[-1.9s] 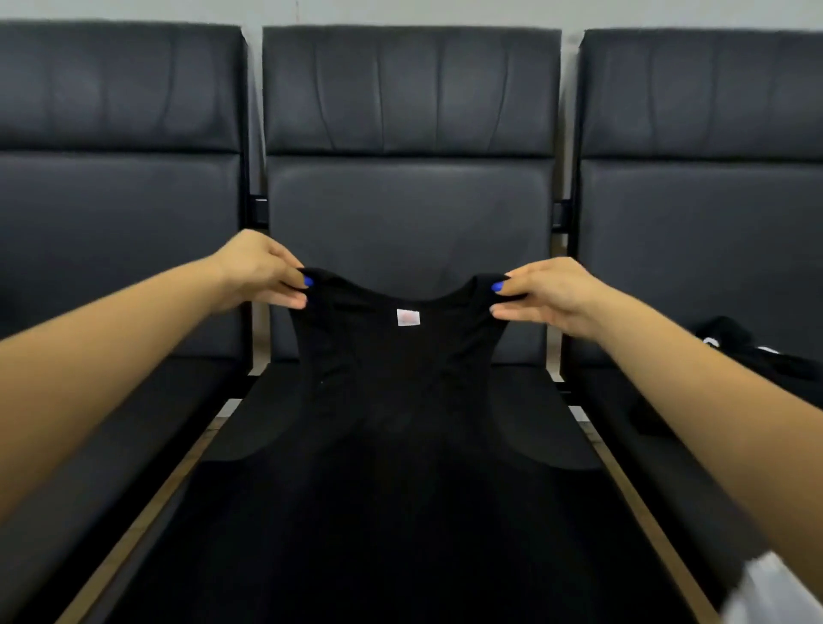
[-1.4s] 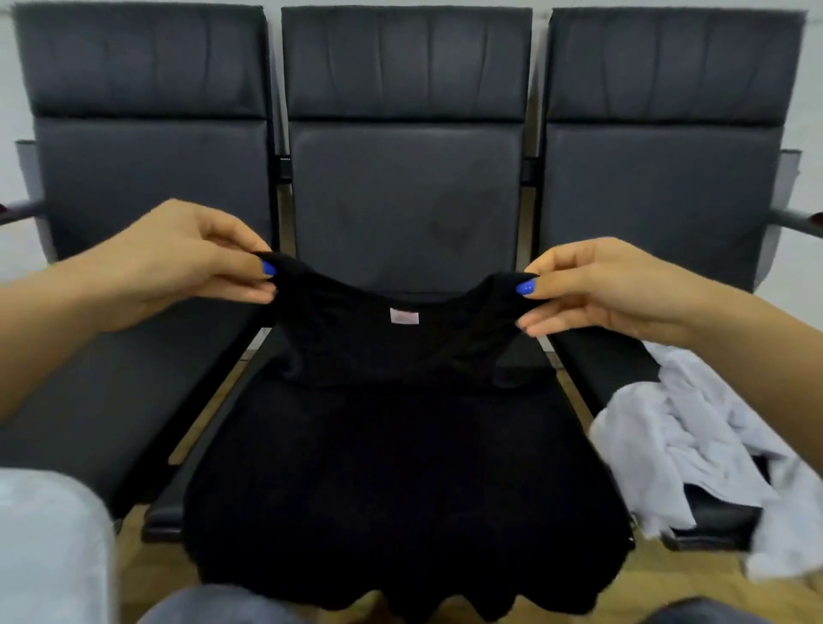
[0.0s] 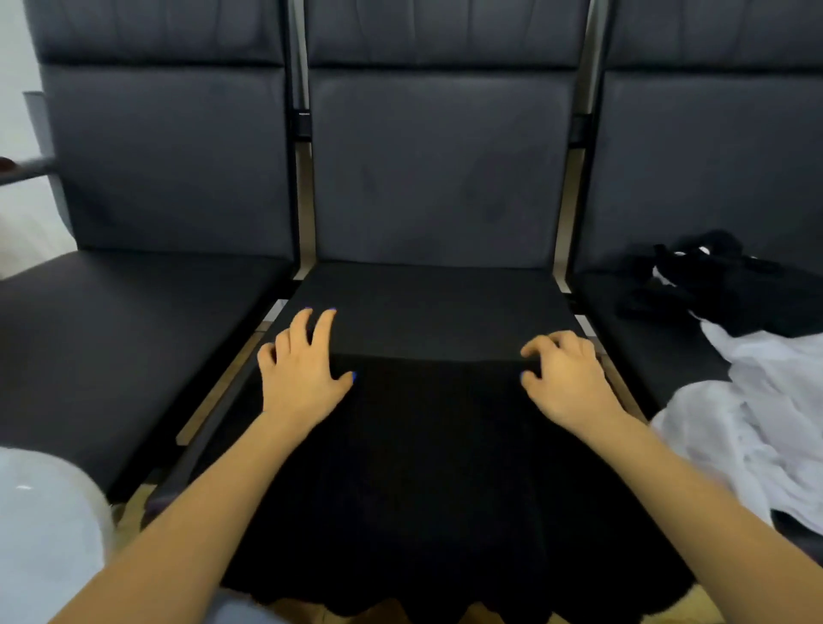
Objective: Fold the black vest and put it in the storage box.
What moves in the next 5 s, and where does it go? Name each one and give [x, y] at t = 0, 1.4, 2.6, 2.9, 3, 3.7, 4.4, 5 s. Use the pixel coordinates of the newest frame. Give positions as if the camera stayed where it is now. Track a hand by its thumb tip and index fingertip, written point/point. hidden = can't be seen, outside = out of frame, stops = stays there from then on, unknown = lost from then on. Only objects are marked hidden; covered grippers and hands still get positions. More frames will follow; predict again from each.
black vest: [431, 482] [435, 462] stops
left hand: [353, 368]/[328, 308] [288, 354]/[258, 348] [264, 340]/[250, 320] [259, 353]/[252, 319] [257, 357]/[260, 321] [246, 343]/[244, 324] [275, 325]/[267, 343] [274, 343]/[257, 331]
right hand: [523, 373]/[522, 355] [586, 358]/[590, 360] [601, 367]/[604, 347] [597, 369]/[597, 352] stops

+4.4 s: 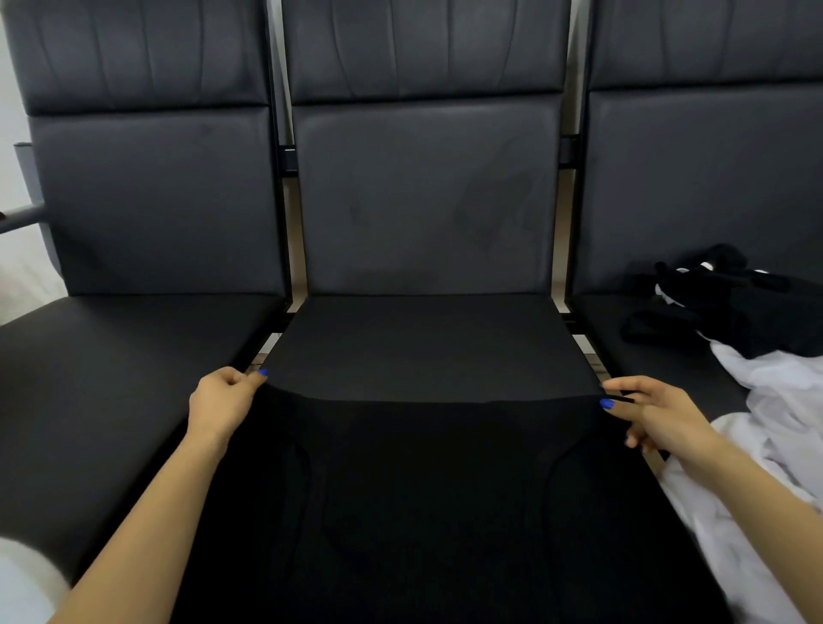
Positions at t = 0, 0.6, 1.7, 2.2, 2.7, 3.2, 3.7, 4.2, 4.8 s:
black vest: [437, 511] [436, 510] [435, 511] [435, 506] [431, 504] [436, 508] [437, 509] [437, 507] [429, 462]
left hand: [261, 371]/[253, 391] [261, 390]/[244, 377] [241, 419]/[277, 395] [264, 409]/[273, 397] [238, 393]/[244, 386] [267, 372]/[250, 403] [258, 370]/[240, 388] [253, 396]/[258, 374] [237, 355]/[242, 323]
right hand: [604, 404]/[601, 389] [605, 404]/[600, 388] [606, 405]/[599, 392] [606, 406]/[598, 393] [608, 404]/[600, 394] [608, 404]/[599, 394] [608, 406]/[600, 395] [609, 405]/[601, 394] [628, 326]/[614, 307]

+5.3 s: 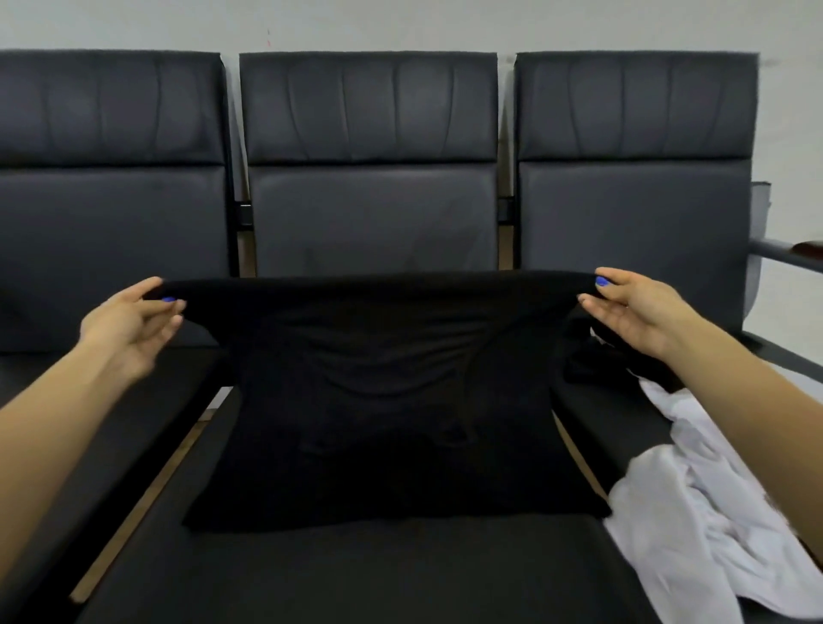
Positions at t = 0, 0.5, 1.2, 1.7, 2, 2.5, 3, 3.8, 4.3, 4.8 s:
black vest: [392, 399] [384, 455] [390, 454] [391, 457] [391, 460] [391, 463] [390, 509] [422, 524] [342, 549] [328, 528]
left hand: [165, 308]/[162, 279] [173, 490]/[178, 459] [176, 416]/[170, 398] [168, 502]/[169, 460] [183, 486]/[162, 459] [204, 499]/[176, 445] [135, 564]/[154, 480] [275, 444]/[281, 441] [248, 434]/[303, 443] [235, 477]/[265, 480]
right hand: [598, 292]/[593, 272] [608, 464]/[590, 451] [604, 415]/[600, 390] [610, 459]/[593, 437] [596, 491]/[588, 460] [559, 479]/[588, 471] [584, 467]/[581, 463] [644, 435]/[622, 416] [306, 454]/[306, 442] [200, 554]/[232, 485]

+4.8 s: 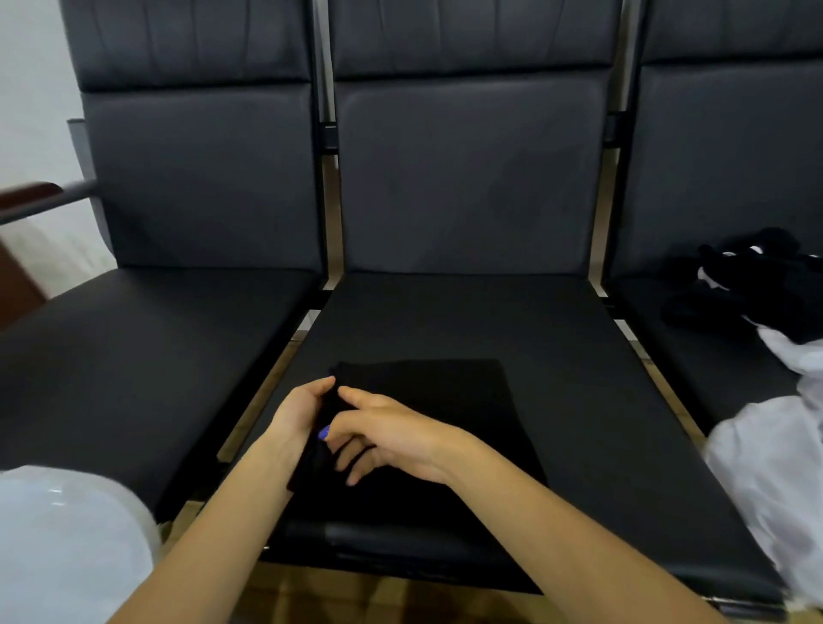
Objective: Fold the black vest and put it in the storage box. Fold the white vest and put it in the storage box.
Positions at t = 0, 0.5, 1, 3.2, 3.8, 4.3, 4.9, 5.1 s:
black vest: [424, 431] [402, 429] [418, 438] outside outside hidden hidden hidden
white vest: [772, 482] [772, 482] [772, 482] [772, 482] [772, 482] [772, 482] [772, 482] [798, 484]
left hand: [340, 379]/[366, 385] [316, 388]/[329, 388] [351, 376]/[369, 358] unknown
right hand: [324, 434]/[339, 385] [381, 442]/[352, 407] [359, 520]/[314, 489] outside outside outside [746, 416]/[765, 359] [778, 450]/[821, 409]

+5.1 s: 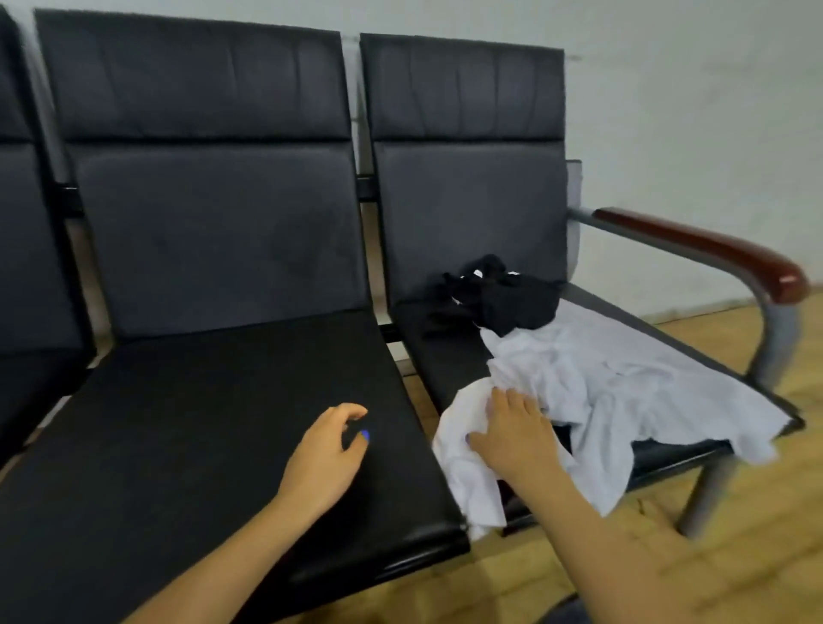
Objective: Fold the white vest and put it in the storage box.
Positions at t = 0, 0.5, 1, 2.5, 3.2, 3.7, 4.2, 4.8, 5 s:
white vest: [478, 444] [438, 398] [266, 409] [238, 434] [247, 436] [255, 437] [247, 435] [267, 442] [274, 442]
left hand: [364, 432]/[367, 410] [380, 398]/[411, 420] [179, 385]/[206, 380] [39, 430]/[53, 417] unknown
right hand: [470, 422]/[494, 384] [388, 402]/[400, 415] [267, 373]/[279, 326] [309, 418]/[307, 371] unknown

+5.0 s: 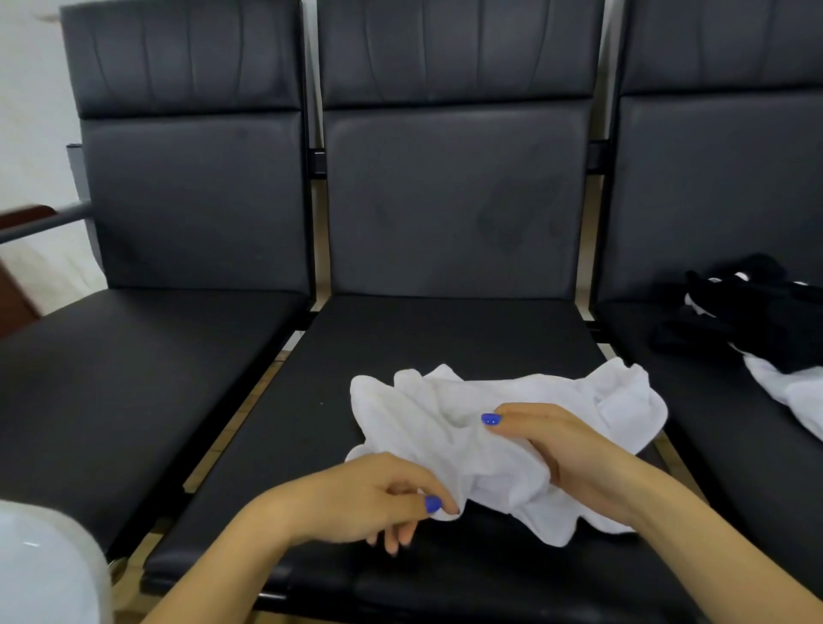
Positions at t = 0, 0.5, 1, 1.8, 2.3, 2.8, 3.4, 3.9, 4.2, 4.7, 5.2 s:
white vest: [514, 444] [519, 433] [486, 433] [498, 480] [461, 479] [464, 478] [461, 492] [466, 494] [467, 497] [462, 498] [462, 492]
left hand: [436, 498]/[463, 514] [441, 456]/[434, 449] [260, 317]/[262, 329] [357, 389]/[325, 439] [301, 366]/[314, 361] [346, 383]/[348, 374] [372, 429]/[345, 419] [382, 455]/[349, 439] [389, 441]/[332, 447] [372, 377]/[318, 429] [336, 363]/[306, 412]
right hand: [478, 426]/[474, 440] [451, 468]/[440, 463] [424, 450]/[485, 460] [375, 494]/[363, 487] [484, 382]/[468, 374] [486, 401]/[456, 376] [464, 438]/[461, 422] [463, 448]/[448, 441] [461, 450]/[459, 442] [460, 433]/[464, 434] [478, 414]/[482, 415]

